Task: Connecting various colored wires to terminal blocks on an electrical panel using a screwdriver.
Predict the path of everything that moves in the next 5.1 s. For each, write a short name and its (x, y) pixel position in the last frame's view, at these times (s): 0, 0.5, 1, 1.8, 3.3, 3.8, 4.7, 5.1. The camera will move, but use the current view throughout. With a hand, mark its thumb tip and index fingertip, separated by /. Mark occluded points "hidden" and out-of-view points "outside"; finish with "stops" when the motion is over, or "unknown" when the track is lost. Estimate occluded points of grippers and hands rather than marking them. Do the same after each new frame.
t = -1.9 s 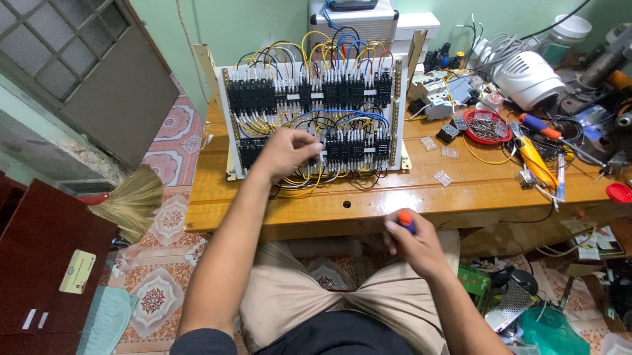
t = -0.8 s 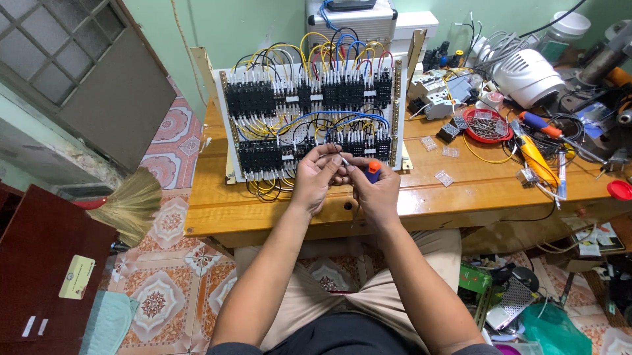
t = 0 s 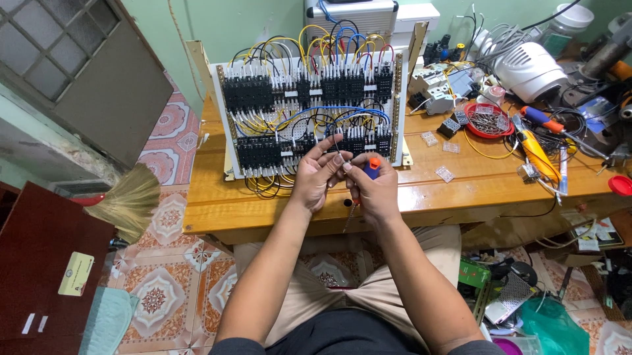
orange and blue screwdriver: (370, 173) (369, 173) (363, 182) (353, 205) hidden hidden hidden hidden
black wire with white ferrules: (333, 136) (331, 138) (315, 123) (316, 115) stops
left hand: (344, 155)/(339, 135) (337, 155)/(334, 139) (316, 143)/(312, 136) (299, 129)/(299, 127) stops
right hand: (346, 166)/(354, 164) (343, 168)/(353, 166) (340, 175)/(344, 170) (337, 206)/(335, 194) (294, 187)/(292, 182) (298, 179)/(291, 173) (290, 183)/(280, 174) (299, 179)/(289, 174)

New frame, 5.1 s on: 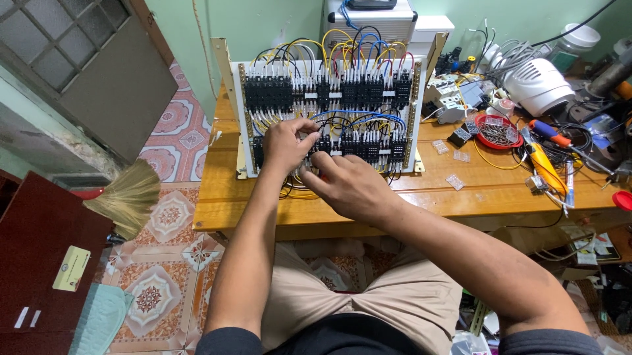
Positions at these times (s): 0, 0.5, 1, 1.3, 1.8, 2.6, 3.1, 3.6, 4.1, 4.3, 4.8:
orange and blue screwdriver: hidden (345, 150) (359, 154) (360, 154) (342, 153) (327, 164) (321, 156) (321, 156) (322, 159) stops
right hand: (318, 180)/(309, 174) (346, 166)/(338, 158) (365, 162)/(357, 158) (365, 161)/(359, 157) (349, 167)/(341, 164) (323, 187)/(326, 189) (316, 184)/(313, 177) (326, 179)/(320, 165) (326, 176)/(312, 162) (317, 179)/(307, 165) (321, 177)/(314, 161)

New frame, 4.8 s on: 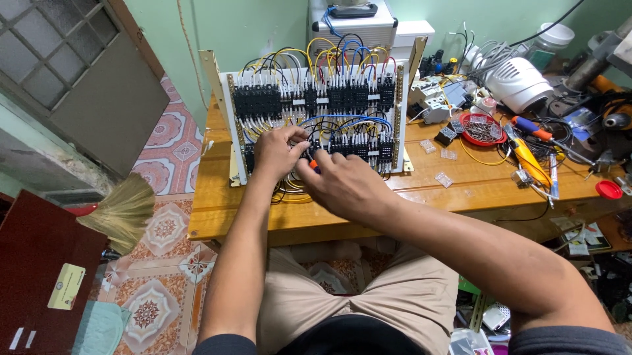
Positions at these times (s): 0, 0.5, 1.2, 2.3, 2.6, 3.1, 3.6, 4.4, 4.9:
orange and blue screwdriver: (314, 166) (311, 160) hidden (460, 183) (499, 173) (495, 167) (561, 165) (433, 235) (417, 237)
yellow wire with white ferrules: (486, 164) (486, 164) (486, 164) (486, 164) (486, 164) (474, 161) (524, 149) (351, 186) (351, 190)
left hand: (304, 144)/(306, 139) (305, 144)/(307, 137) (305, 144)/(308, 138) (307, 138)/(306, 136) (304, 131)/(301, 128) (321, 193)/(319, 189) (369, 216)/(366, 211) (370, 190)/(380, 193) (351, 188)/(360, 194)
right hand: (312, 180)/(304, 164) (315, 182)/(305, 168) (319, 179)/(302, 162) (473, 151)/(462, 164) (486, 173)/(490, 157) (480, 166)/(481, 154) (539, 150)/(542, 139) (409, 227)/(407, 206) (395, 223)/(392, 218)

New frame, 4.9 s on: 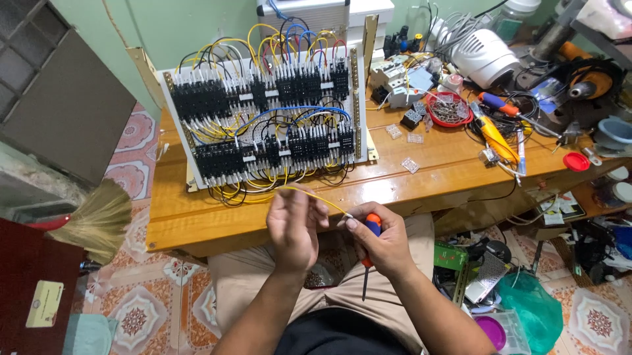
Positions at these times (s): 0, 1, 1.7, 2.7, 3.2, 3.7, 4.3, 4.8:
orange and blue screwdriver: (372, 234) (374, 252) (398, 235) (419, 241) (431, 203) (367, 64) (352, 69) (352, 66)
yellow wire with white ferrules: (299, 190) (295, 225) (322, 95) (365, 54) (366, 54) (365, 28) (364, 25) (359, 14)
left hand: (296, 190)/(308, 194) (345, 227)/(347, 228) (318, 128)/(320, 131) (341, 43)/(336, 46) stops
right hand: (349, 221)/(347, 215) (356, 233)/(355, 236) (377, 224)/(378, 216) (399, 232)/(399, 224) (416, 219)/(421, 193) (360, 68)/(364, 57) (337, 81)/(359, 65) (359, 78)/(351, 62)

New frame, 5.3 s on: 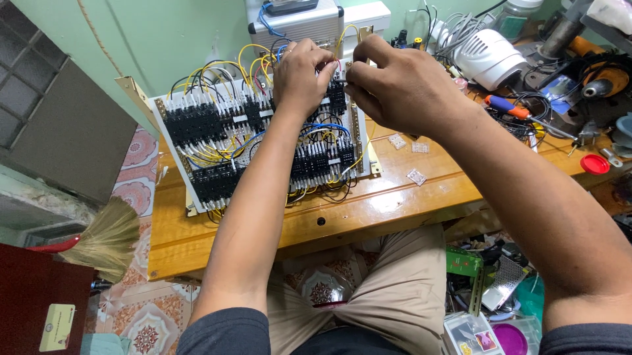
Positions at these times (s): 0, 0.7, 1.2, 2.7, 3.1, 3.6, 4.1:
orange and blue screwdriver: (347, 84) (342, 79) (339, 76) (366, 71) (365, 73) (352, 78) hidden
yellow wire with white ferrules: (355, 29) (352, 29) (351, 28) (357, 43) (357, 45) (356, 39) (354, 35)
right hand: (349, 85)/(358, 77) (359, 90)/(332, 79) (350, 84)/(350, 81) (370, 68)/(368, 56) (368, 70)/(367, 59) (359, 78)/(361, 73) (369, 91)/(356, 87)

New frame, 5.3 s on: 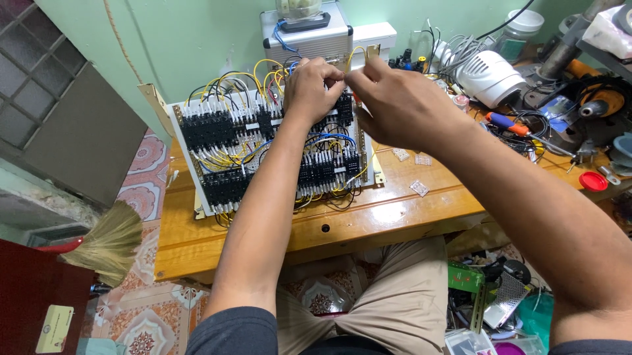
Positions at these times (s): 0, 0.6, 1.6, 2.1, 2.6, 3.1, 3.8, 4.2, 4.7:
orange and blue screwdriver: hidden (354, 97) (354, 98) (353, 98) (381, 121) (369, 183) (361, 184) (386, 113) (382, 122)
yellow wire with white ferrules: (363, 52) (365, 52) (365, 52) (365, 54) (364, 62) (368, 92) (371, 99) (370, 91) (369, 93)
left hand: (343, 80)/(344, 82) (343, 81)/(344, 83) (343, 81)/(346, 82) (345, 81)/(345, 81) (345, 73)/(340, 80) (345, 87)/(349, 82) (339, 173)/(331, 163) (343, 80)/(345, 56) (343, 68)/(346, 66)
right hand: (358, 109)/(354, 81) (355, 100)/(361, 86) (376, 109)/(363, 93) (358, 95)/(368, 95) (361, 120)/(384, 115) (369, 182)/(368, 176) (351, 190)/(352, 184) (367, 113)/(374, 102) (371, 126)/(374, 115)

